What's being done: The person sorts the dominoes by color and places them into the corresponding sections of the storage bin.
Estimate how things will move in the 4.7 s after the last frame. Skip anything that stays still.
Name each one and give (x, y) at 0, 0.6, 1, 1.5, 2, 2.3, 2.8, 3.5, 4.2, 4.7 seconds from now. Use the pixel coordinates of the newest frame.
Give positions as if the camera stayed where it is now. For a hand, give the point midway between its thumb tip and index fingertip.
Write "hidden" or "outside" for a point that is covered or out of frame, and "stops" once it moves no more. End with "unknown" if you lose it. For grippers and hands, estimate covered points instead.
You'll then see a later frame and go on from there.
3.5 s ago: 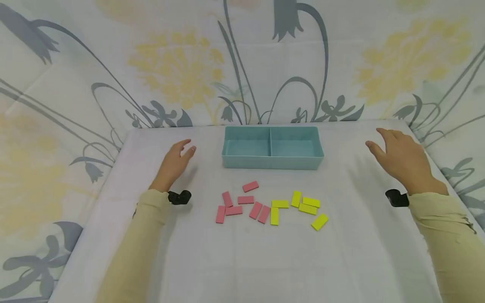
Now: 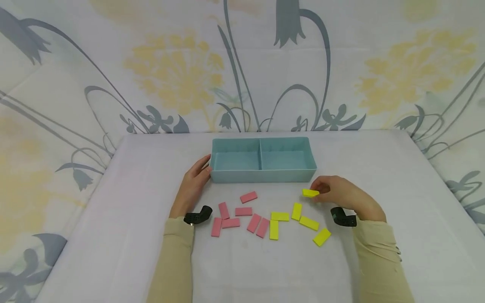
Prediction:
yellow domino: (311, 193) (305, 166) (306, 156) (308, 157) (301, 162) (301, 163) (300, 164) (297, 167) (289, 164) (289, 164)
right hand: (314, 195) (307, 167) (310, 156) (311, 157) (306, 161) (306, 161) (306, 166) (300, 165) stops

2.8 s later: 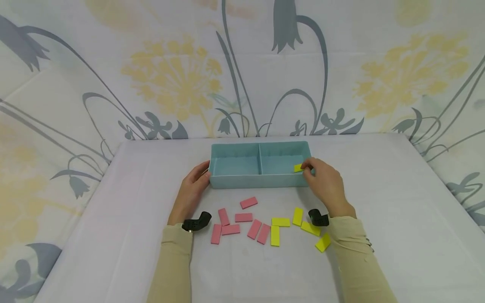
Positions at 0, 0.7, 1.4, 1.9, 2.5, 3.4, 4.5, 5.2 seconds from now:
yellow domino: (299, 167) (297, 171) (289, 168) stops
right hand: (305, 169) (300, 169) (300, 168) (300, 165) (299, 189) (305, 215) (320, 241) (320, 238)

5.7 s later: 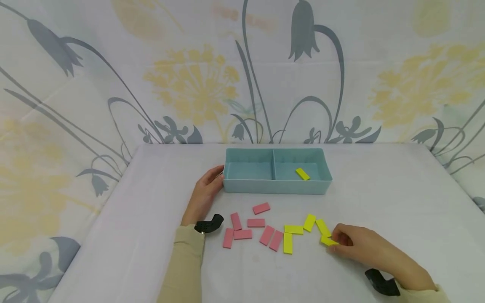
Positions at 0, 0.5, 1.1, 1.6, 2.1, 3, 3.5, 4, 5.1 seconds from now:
yellow domino: (330, 242) (333, 239) (332, 220) (328, 211) (321, 199) (317, 171) (315, 169) (314, 172) hidden
right hand: (330, 244) (334, 238) (334, 217) (330, 204) (326, 192) (325, 169) (323, 165) (320, 170) (304, 177)

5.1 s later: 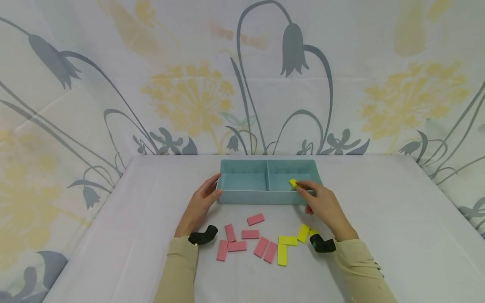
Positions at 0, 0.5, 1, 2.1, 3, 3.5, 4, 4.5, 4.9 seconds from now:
right hand: (297, 187) (298, 187) (299, 188) (303, 196) (304, 215) (311, 222) (310, 229) (310, 230) (316, 227)

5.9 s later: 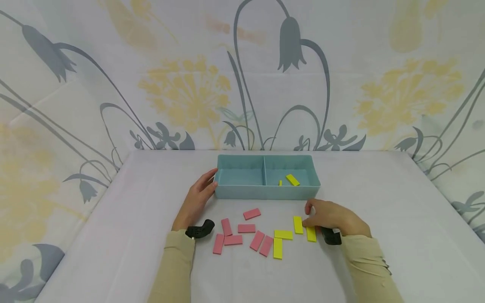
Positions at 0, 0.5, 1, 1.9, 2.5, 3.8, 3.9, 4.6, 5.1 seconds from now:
yellow domino: (311, 234) (308, 232) (303, 224) (300, 222) (296, 208) (300, 175) (300, 174) (296, 182) (290, 180)
right hand: (306, 219) (303, 218) (302, 213) (300, 212) (300, 203) (305, 176) (305, 176) (298, 182) (293, 182)

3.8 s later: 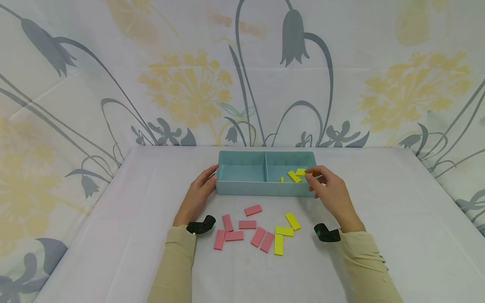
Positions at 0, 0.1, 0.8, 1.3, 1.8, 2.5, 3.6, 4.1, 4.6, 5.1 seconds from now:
yellow domino: (302, 172) (302, 171) (298, 179) (292, 177) (288, 178) stops
right hand: (307, 173) (307, 173) (300, 179) (295, 179) (294, 180) (293, 181) (305, 176) (301, 183) (294, 196) (291, 212)

